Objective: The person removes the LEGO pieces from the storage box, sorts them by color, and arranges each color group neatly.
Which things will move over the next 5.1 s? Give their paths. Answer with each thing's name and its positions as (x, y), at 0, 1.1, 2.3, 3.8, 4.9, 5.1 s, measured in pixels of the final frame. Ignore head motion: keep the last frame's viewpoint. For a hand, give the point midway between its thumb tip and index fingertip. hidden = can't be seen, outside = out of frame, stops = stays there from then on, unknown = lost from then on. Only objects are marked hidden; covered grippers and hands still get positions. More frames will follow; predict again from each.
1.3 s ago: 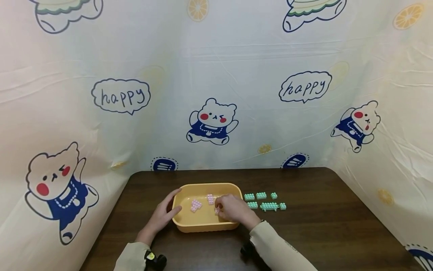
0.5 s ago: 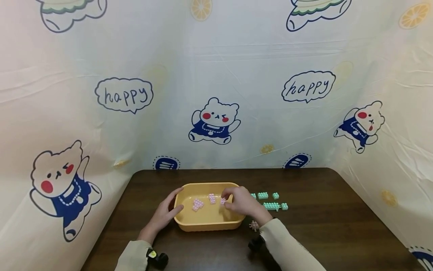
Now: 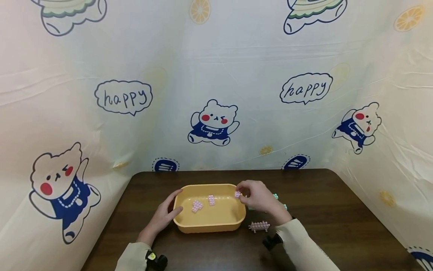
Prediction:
small pink square brick: (237, 194) (261, 197) (274, 223) stops
right hand: (231, 195) (255, 198) (269, 224) (263, 207) (210, 190) (205, 191)

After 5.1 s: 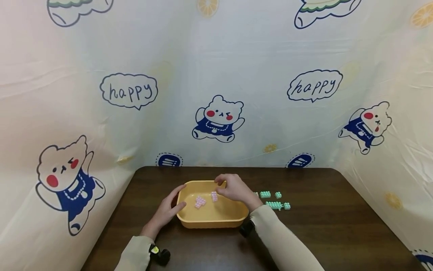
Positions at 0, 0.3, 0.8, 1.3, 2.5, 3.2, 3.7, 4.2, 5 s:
pink rectangular brick: (201, 201) (201, 201) (201, 201) (200, 200) (212, 186) (247, 183) (270, 193) (286, 211) (290, 223)
right hand: (209, 188) (203, 191) (195, 199) (195, 202) (208, 188) (242, 184) (267, 194) (282, 211) (287, 222)

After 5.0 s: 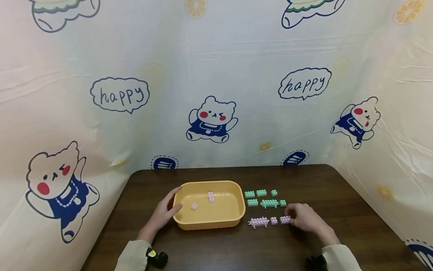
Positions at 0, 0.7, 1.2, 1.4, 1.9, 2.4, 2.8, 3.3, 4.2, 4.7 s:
right hand: (283, 219) (283, 221) (275, 198) (263, 187) (223, 178) (206, 182) (202, 187) (202, 197) (203, 199) (206, 195)

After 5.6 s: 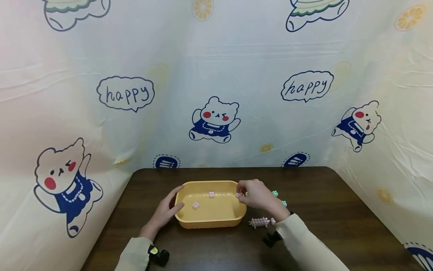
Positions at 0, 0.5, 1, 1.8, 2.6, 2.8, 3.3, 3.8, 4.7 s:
small pink square brick: (239, 196) (255, 215) (258, 234) (258, 239) stops
right hand: (232, 196) (249, 215) (252, 234) (253, 240) (241, 211) (232, 199) (209, 188) (201, 190) (203, 195)

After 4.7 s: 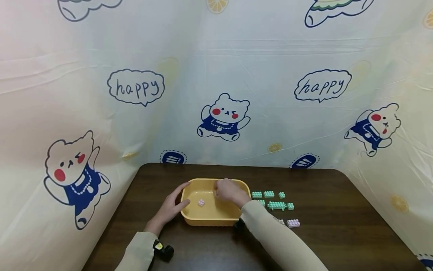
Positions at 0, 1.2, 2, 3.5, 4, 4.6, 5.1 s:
small pink square brick: hidden hidden (245, 193) (278, 235) stops
right hand: (209, 193) (211, 195) (237, 194) (270, 236) (271, 239) stops

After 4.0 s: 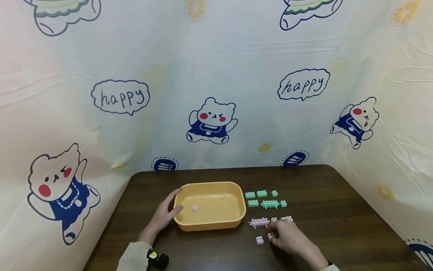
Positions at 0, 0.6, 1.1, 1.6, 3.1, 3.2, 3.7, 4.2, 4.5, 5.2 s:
right hand: (264, 238) (263, 238) (263, 238) (261, 220) (189, 194) (186, 196) (183, 205) (185, 208) (185, 209) (189, 205)

